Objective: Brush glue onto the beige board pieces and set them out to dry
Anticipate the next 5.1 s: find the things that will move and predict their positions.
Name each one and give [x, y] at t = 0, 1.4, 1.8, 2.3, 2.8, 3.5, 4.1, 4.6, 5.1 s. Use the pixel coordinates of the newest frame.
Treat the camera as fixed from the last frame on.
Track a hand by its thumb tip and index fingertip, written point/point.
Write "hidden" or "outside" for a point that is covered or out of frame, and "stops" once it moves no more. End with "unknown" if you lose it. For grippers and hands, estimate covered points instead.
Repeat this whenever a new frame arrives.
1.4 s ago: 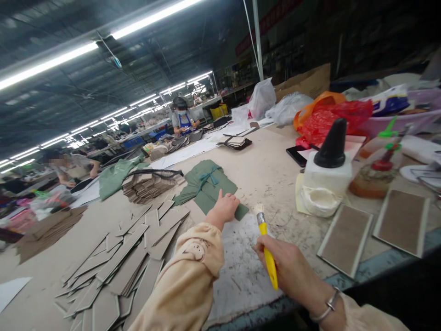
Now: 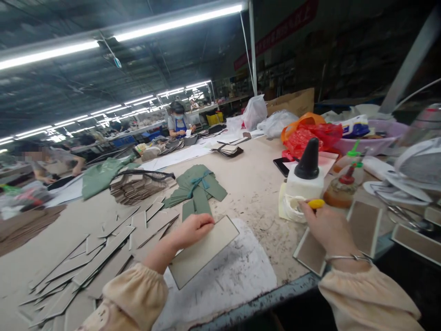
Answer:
yellow-handled glue brush: [311, 204] [315, 209] [303, 216] [217, 264] [210, 266] [242, 249] [219, 264] [219, 270] [254, 248]
green panel with cream backing: [205, 251] [213, 270] [216, 268] [218, 271] [222, 269] stops
left hand: [212, 225]/[214, 231] [175, 306]/[181, 295] [183, 304]/[192, 300] [188, 305]/[196, 308] [188, 313]/[191, 315] [191, 309]/[190, 319] stops
right hand: [303, 204]/[312, 216] [304, 208]/[305, 204] [292, 213]/[291, 204] [210, 261]/[214, 260] [202, 266]/[207, 267] [233, 247]/[237, 252] [212, 262]/[216, 263] [211, 266]/[216, 269] [246, 245]/[252, 258]

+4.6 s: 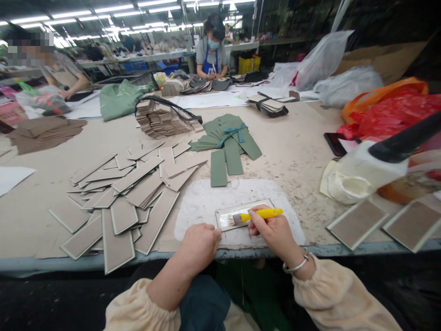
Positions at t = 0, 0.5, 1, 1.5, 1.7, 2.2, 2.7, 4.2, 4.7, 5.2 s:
yellow-handled glue brush: [256, 216] [297, 208] [279, 210] [249, 216] [262, 214] [300, 207] [301, 210] [318, 207] [317, 201] [310, 200]
left hand: [218, 237]/[216, 242] [219, 235]/[215, 242] [218, 236]/[215, 242] [219, 237]/[216, 243] [219, 237]/[215, 244] [218, 235]/[215, 242] [218, 235]/[215, 243] [221, 205]/[215, 210] [224, 178]/[216, 178] [228, 174]/[213, 163]
right hand: [250, 211]/[249, 215] [289, 204]/[287, 216] [272, 207]/[269, 205] [244, 215]/[241, 213] [256, 214]/[253, 211] [291, 204]/[289, 204] [293, 206]/[291, 209] [308, 202]/[301, 201] [308, 201]/[302, 192] [303, 202]/[297, 193]

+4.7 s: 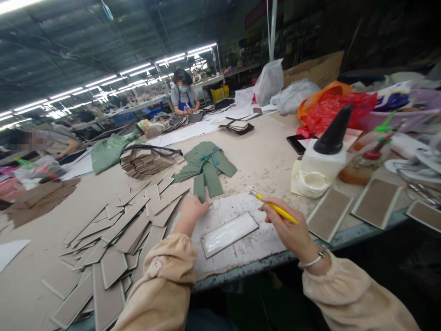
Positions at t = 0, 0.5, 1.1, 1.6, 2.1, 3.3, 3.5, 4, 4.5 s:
yellow-handled glue brush: [273, 206] [268, 207] [272, 206] [259, 215] [267, 211] [259, 212] stops
beige rectangular board piece: hidden [197, 194] [189, 193] [174, 223] [229, 228] [227, 232] stops
green rectangular strip: [199, 188] [198, 187] [193, 190] [189, 203] stops
left hand: [205, 202]/[199, 203] [208, 198]/[193, 191] [194, 207]/[180, 195] [157, 251]/[164, 239] [206, 258]/[211, 253] [204, 259]/[209, 264] stops
right hand: [265, 209]/[261, 201] [263, 210]/[258, 202] [266, 210]/[260, 201] [251, 221]/[246, 215] [251, 218]/[256, 214] [247, 217]/[249, 214] stops

